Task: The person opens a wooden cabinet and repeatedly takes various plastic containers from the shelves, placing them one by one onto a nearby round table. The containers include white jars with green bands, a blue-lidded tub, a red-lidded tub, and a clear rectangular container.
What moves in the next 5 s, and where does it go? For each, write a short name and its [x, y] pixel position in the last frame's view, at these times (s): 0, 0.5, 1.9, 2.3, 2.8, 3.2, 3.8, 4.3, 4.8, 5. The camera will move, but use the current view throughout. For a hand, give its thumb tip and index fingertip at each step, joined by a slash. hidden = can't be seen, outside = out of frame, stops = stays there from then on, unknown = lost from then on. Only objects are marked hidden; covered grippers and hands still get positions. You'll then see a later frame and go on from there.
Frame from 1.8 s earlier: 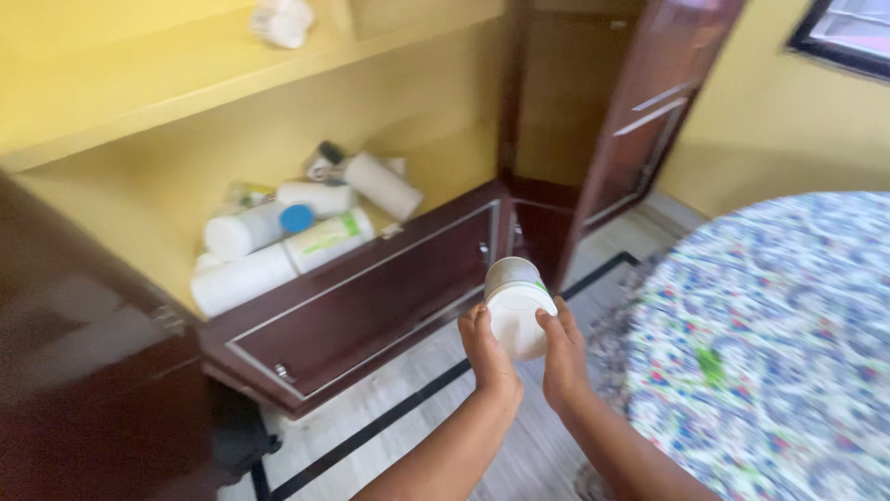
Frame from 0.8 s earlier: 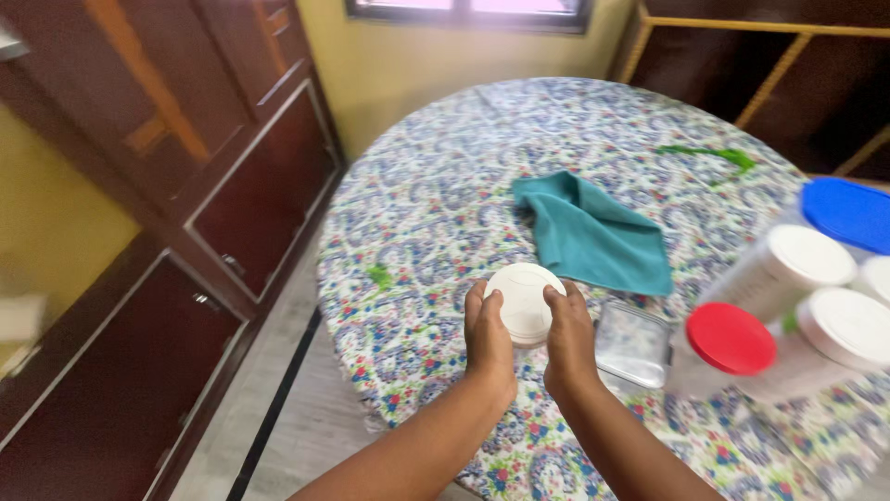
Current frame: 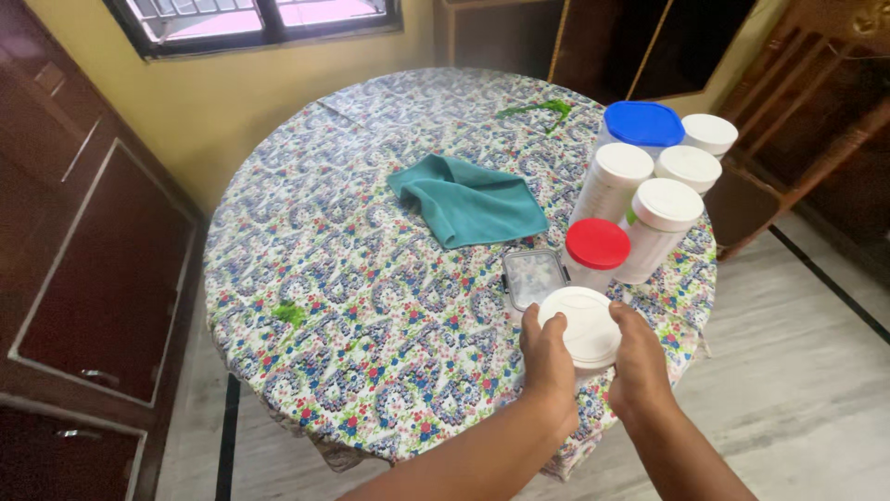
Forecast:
white plastic jar with white lid: [578, 330] [672, 301] [698, 252] [690, 258] hidden hidden hidden hidden hidden hidden
left hand: [555, 318]/[536, 303] [652, 280]/[642, 264] [656, 242]/[629, 232] [618, 230]/[603, 213] [383, 342]/[367, 314] outside outside outside outside outside
right hand: [619, 307]/[601, 302] [714, 276]/[693, 274] [718, 230]/[703, 226] [698, 219]/[693, 196] [430, 325]/[425, 296] [185, 495]/[190, 459] outside outside outside outside

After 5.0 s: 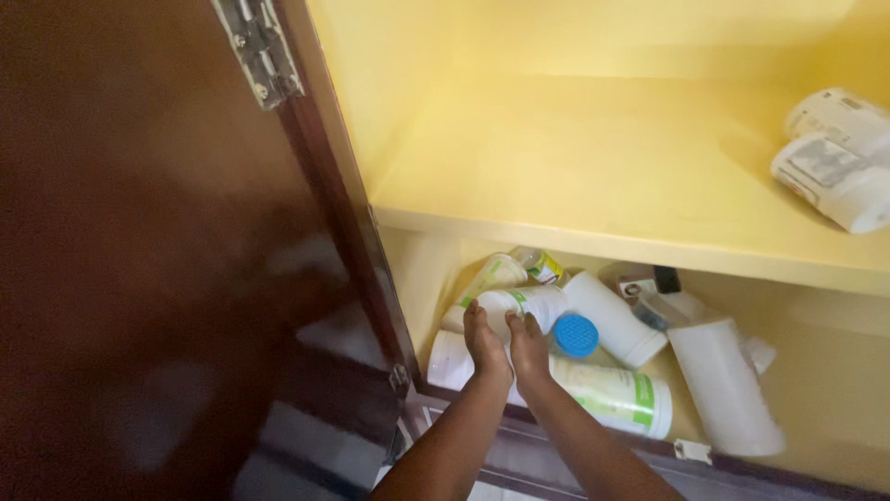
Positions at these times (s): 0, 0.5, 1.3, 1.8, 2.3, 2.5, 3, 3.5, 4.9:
white plastic jar with green band: [517, 309] [515, 315] [543, 333] [604, 450] outside outside outside hidden hidden
left hand: [479, 309]/[479, 299] [483, 309]/[473, 307] [512, 341]/[505, 329] [563, 457]/[559, 433] outside outside outside unknown
right hand: [513, 315]/[526, 315] [507, 319]/[520, 323] [566, 349]/[583, 330] [659, 487]/[657, 431] outside outside outside unknown

